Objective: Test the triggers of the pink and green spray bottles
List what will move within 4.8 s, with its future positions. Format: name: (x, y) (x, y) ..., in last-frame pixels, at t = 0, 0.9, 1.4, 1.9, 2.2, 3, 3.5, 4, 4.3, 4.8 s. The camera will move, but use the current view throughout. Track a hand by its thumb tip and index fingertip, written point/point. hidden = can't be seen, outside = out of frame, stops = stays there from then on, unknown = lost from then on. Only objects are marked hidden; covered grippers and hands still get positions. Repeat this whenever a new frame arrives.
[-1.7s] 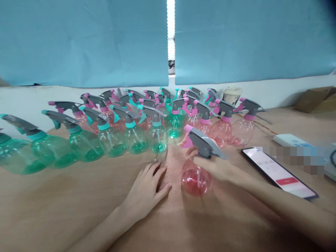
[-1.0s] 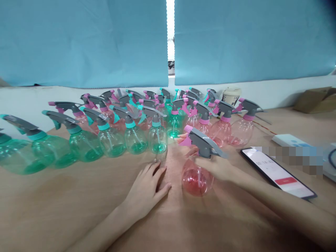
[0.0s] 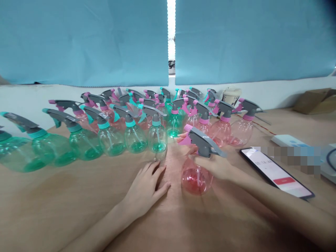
pink spray bottle: (198, 167) (199, 166) (199, 166) (201, 166) (201, 166) (203, 157) stops
left hand: (169, 183)/(167, 168) (172, 177)/(170, 164) (179, 168)/(181, 163) (178, 167)/(182, 163) (179, 168)/(182, 163) (179, 170)/(181, 162) (179, 171)/(181, 162) (180, 177)/(180, 161) stops
right hand: (197, 159)/(183, 141) (195, 157)/(185, 149) (194, 156)/(183, 144) (196, 156)/(188, 147) (196, 158)/(183, 143) (199, 147)/(192, 141) (199, 148)/(200, 148) (199, 149)/(200, 149) (200, 148)/(199, 147) (200, 146)/(200, 146)

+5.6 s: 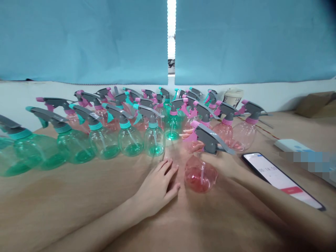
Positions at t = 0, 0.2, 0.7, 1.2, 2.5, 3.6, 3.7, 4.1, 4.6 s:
pink spray bottle: (203, 165) (203, 165) (203, 165) (203, 165) (206, 166) (202, 169) (202, 168) (201, 169) (189, 153)
left hand: (179, 185)/(179, 167) (178, 185)/(179, 167) (178, 185)/(179, 167) (178, 184)/(179, 167) (178, 184)/(179, 167) (179, 184)/(179, 167) (179, 184)/(179, 167) (175, 183)/(176, 171) (168, 184)/(172, 178)
right hand: (197, 153)/(190, 152) (199, 153)/(190, 152) (200, 154)/(190, 151) (200, 154)/(187, 142) (203, 154)/(209, 157) (195, 154)/(190, 149) (192, 154)/(190, 149) (196, 166)/(195, 145) (190, 160)/(195, 141)

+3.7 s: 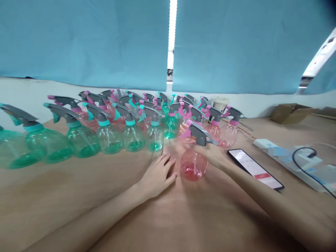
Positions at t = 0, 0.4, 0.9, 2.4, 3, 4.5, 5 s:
pink spray bottle: (195, 156) (194, 157) (185, 146) (175, 133) stops
pink spray bottle: (196, 123) (196, 123) (196, 123) (195, 132) (200, 143) (198, 164) hidden
left hand: (176, 174)/(176, 161) (173, 173)/(174, 163) (167, 174)/(170, 169) (166, 170)/(172, 166) (170, 174)/(172, 165) (180, 191)/(180, 163) (174, 188)/(178, 168)
right hand: (188, 146)/(186, 143) (191, 155)/(190, 140) (186, 151)/(190, 138) (198, 133)/(202, 125) (198, 149)/(200, 136) (196, 156)/(187, 146) unknown

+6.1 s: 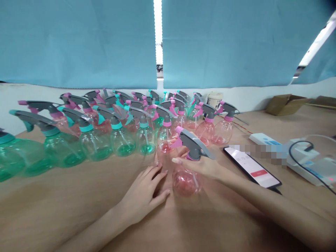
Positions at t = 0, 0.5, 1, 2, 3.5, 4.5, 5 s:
right hand: (174, 160)/(177, 160) (179, 158)/(176, 143) (184, 158)/(181, 155) (189, 161)/(189, 160) (185, 159)/(183, 159) stops

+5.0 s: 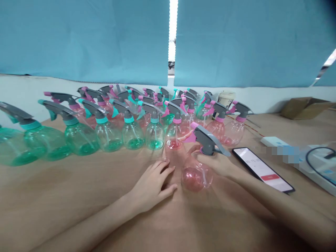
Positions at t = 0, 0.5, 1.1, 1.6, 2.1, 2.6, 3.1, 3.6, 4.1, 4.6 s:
right hand: (197, 155)/(193, 155) (198, 155)/(195, 154) (198, 156)/(194, 157) (195, 155)/(189, 151) (194, 154)/(189, 147) (196, 154)/(191, 153) (197, 155)/(191, 153) (197, 155)/(195, 152) (192, 154)/(191, 150) (191, 153)/(192, 156)

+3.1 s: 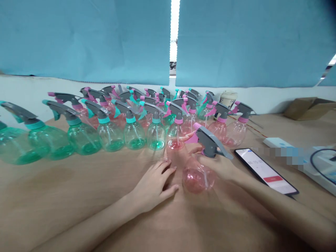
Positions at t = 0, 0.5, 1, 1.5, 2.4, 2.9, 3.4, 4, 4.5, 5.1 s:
right hand: (199, 155)/(193, 154) (199, 155)/(198, 153) (194, 155)/(193, 151) (193, 154)/(194, 156) (192, 153)/(196, 155) (192, 153)/(196, 156) (196, 155)/(196, 157) (199, 157)/(197, 155) (198, 156)/(187, 152) (187, 151)/(189, 140)

